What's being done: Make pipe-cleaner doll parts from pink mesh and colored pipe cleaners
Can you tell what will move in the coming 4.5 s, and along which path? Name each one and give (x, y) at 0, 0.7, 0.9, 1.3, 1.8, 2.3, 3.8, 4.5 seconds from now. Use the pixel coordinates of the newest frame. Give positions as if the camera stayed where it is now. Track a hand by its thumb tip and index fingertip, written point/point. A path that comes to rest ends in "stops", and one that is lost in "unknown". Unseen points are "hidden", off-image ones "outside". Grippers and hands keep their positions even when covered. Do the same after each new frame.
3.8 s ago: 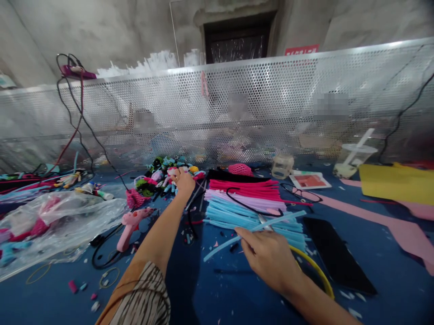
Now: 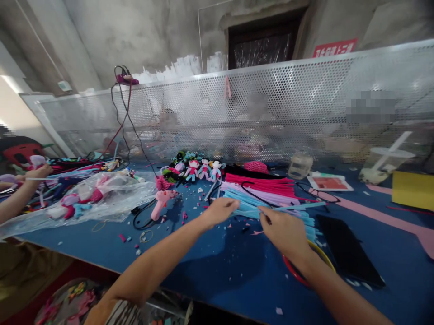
light blue pipe cleaner: (278, 209) (284, 220) (291, 222) (294, 217) (292, 216) (302, 212) (275, 218) (282, 214)
left hand: (236, 202)/(235, 208) (234, 208)/(236, 219) (233, 210)/(235, 204) (247, 227)/(249, 228) (249, 237)/(245, 235) (249, 233)/(248, 235) (117, 234)/(126, 229) (115, 199)/(111, 198)
right hand: (265, 213)/(259, 207) (262, 213)/(253, 208) (263, 214)/(254, 209) (261, 215)/(251, 210) (260, 216)/(251, 210) (268, 212)/(257, 205) (263, 221)/(249, 210) (266, 218)/(252, 207)

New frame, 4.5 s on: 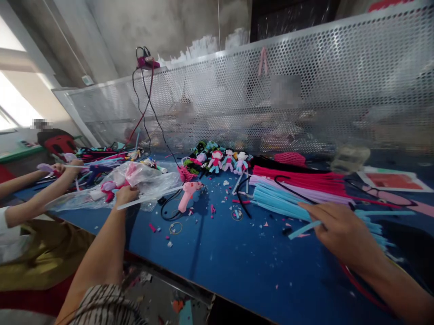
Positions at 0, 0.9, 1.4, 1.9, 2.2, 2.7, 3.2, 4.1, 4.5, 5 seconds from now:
pink mesh piece: (186, 174) (179, 164) (207, 171) (255, 183) (306, 196) (317, 213) (307, 208) (286, 205) (277, 196) (262, 184)
light blue pipe cleaner: (346, 217) (349, 213) (354, 216) (393, 224) (392, 222) (345, 222) (382, 215) (340, 215) (321, 216) (318, 213)
left hand: (140, 187)/(136, 186) (171, 159)/(170, 158) unknown
right hand: (318, 219)/(298, 205) (323, 220)/(299, 205) (322, 218)/(302, 204) (329, 211)/(326, 188) (341, 213)/(321, 196) (307, 219)/(315, 185) (324, 203)/(320, 200) (319, 213)/(300, 205) (304, 214)/(301, 209) (337, 225)/(302, 202)

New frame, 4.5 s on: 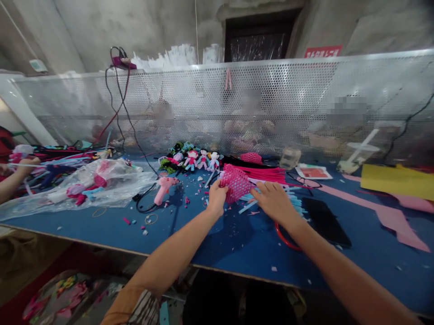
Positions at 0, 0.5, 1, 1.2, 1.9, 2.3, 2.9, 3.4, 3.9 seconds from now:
pink mesh piece: (235, 183) (224, 175) (235, 179) (233, 178) (218, 172) (222, 172) (228, 177) (237, 182) (241, 187)
scissors with red and yellow handles: (286, 230) (286, 230) (284, 220) (292, 222) (257, 197) (258, 199) (261, 200) (264, 198) (264, 199)
left hand: (229, 189)/(229, 185) (223, 182)/(219, 180) (236, 187)/(231, 183) (234, 185)/(231, 183) (228, 179)/(222, 179) (234, 181)/(229, 181) (238, 184)/(234, 182) (246, 192)/(242, 189) (250, 196)/(247, 193)
right hand: (254, 197)/(253, 194) (274, 202)/(254, 189) (290, 228)/(282, 214) (302, 232)/(291, 221) (253, 205)/(253, 187) (256, 207)/(255, 190) stops

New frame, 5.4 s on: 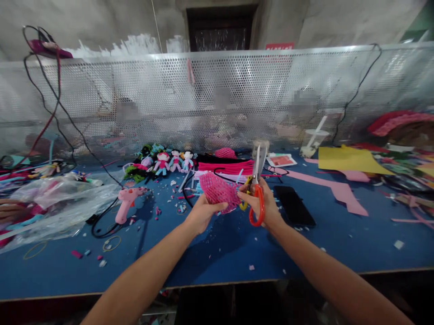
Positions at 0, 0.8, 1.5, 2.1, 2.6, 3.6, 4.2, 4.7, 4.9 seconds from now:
pink mesh piece: (220, 191) (181, 171) (195, 177) (191, 176) (201, 180) (193, 180) (198, 182) (201, 186) (217, 198)
scissors with red and yellow handles: (256, 185) (229, 200) (234, 202) (234, 202) (236, 201) (272, 231) (257, 213) (259, 223) (259, 223)
small pink mesh offcut: hidden hidden hidden hidden hidden (232, 191) (232, 191) (232, 191) (279, 196)
left hand: (226, 201)/(224, 194) (186, 172)/(185, 171) (202, 180)/(202, 178) (202, 181)/(199, 177) (209, 186)/(207, 183) (205, 183)/(201, 181) (208, 185)/(204, 183) (211, 189)/(208, 187) (224, 205)/(223, 202)
right hand: (239, 191)/(248, 181) (231, 207)/(225, 197) (229, 210)/(226, 199) (230, 212)/(227, 198) (231, 210)/(228, 196) (276, 236)/(268, 221) (254, 215)/(255, 207) (239, 201)/(232, 199) (280, 212)/(271, 209)

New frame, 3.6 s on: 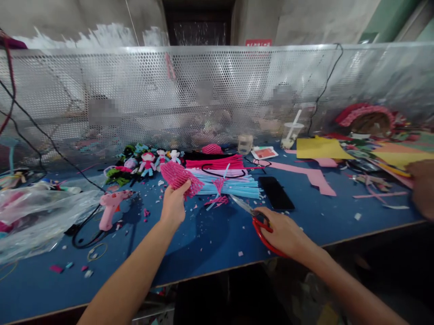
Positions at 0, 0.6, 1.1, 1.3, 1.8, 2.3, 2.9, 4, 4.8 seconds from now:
pink mesh piece: (180, 179) (185, 180) (189, 184) (205, 194) (195, 185) (198, 188) (208, 190) (206, 191) (211, 190)
scissors with red and yellow handles: (258, 219) (243, 204) (247, 215) stops
small pink mesh offcut: (219, 186) (219, 186) (220, 186) (262, 186) (308, 199) (211, 143) (213, 160) stops
left hand: (193, 180)/(188, 179) (195, 183)/(192, 181) (199, 186)/(196, 184) (212, 200)/(212, 197) (203, 189)/(200, 186) (206, 191)/(202, 186) (202, 192)/(205, 183) (207, 194)/(207, 180) (210, 194)/(209, 180)
right hand: (261, 223)/(254, 211) (241, 206)/(242, 199) (227, 195)/(220, 194) (263, 201)/(256, 199) (316, 214)/(312, 214) (204, 170)/(204, 158) (215, 185)/(213, 180) (210, 194)/(214, 190) (212, 193)/(215, 186)

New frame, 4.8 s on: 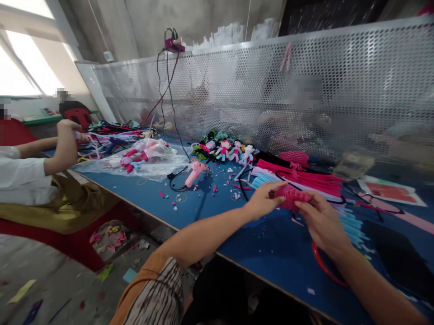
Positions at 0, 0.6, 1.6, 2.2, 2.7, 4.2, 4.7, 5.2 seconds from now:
pink mesh piece: (292, 197) (287, 199) (287, 199) (290, 196) (288, 198) (277, 192) stops
scissors with red and yellow handles: (331, 255) (331, 255) (331, 255) (331, 255) (331, 255) outside outside outside
left hand: (288, 199)/(293, 185) (285, 193)/(280, 186) (285, 193)/(280, 180) (289, 188)/(287, 191) (299, 210)/(294, 201) (292, 200)/(281, 201) (293, 202)/(283, 202) (293, 204)/(284, 203)
right hand: (294, 200)/(298, 195) (292, 199)/(293, 191) (295, 199)/(297, 193) (297, 197)/(301, 191) (291, 201)/(288, 192) outside (379, 242)/(422, 246) (339, 227)/(350, 213)

